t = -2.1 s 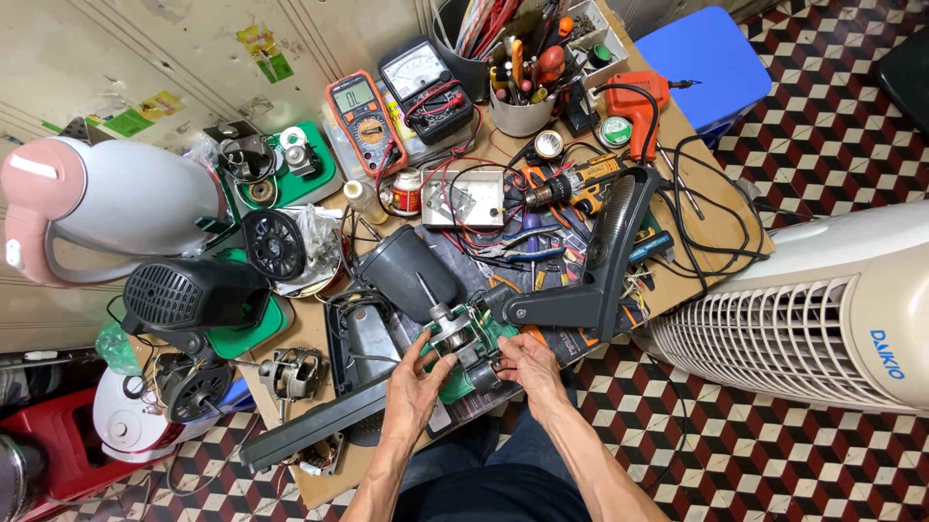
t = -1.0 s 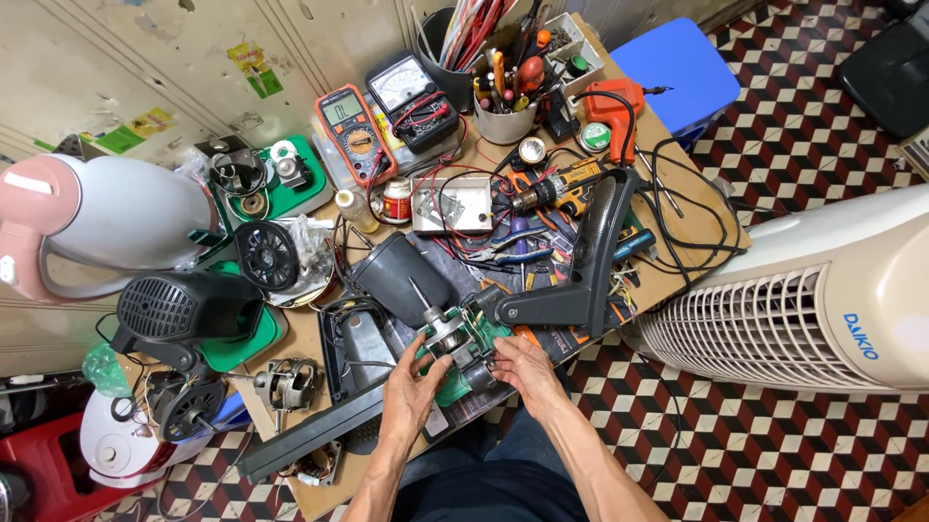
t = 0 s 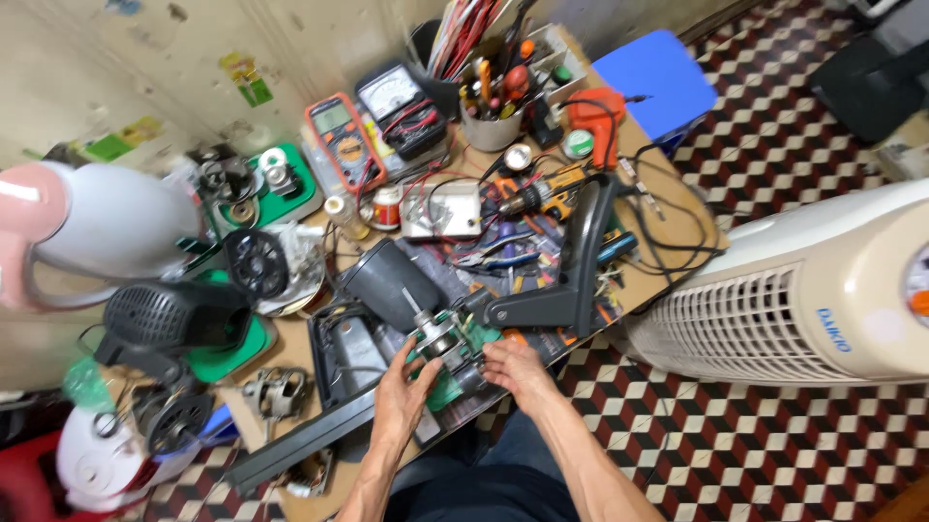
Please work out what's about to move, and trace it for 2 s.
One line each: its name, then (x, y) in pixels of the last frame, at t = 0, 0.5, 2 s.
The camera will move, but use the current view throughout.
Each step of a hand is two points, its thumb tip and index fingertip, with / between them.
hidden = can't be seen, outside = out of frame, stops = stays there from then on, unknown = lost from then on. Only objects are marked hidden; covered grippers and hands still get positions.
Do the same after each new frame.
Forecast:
yellow and black cordless drill: (553, 188) (553, 188) (721, 73)
left hand: (438, 365)/(413, 339) (442, 364)/(401, 342) (596, 259)/(568, 236)
right hand: (487, 346)/(484, 349) (644, 262)/(635, 263) (716, 148)/(710, 130)

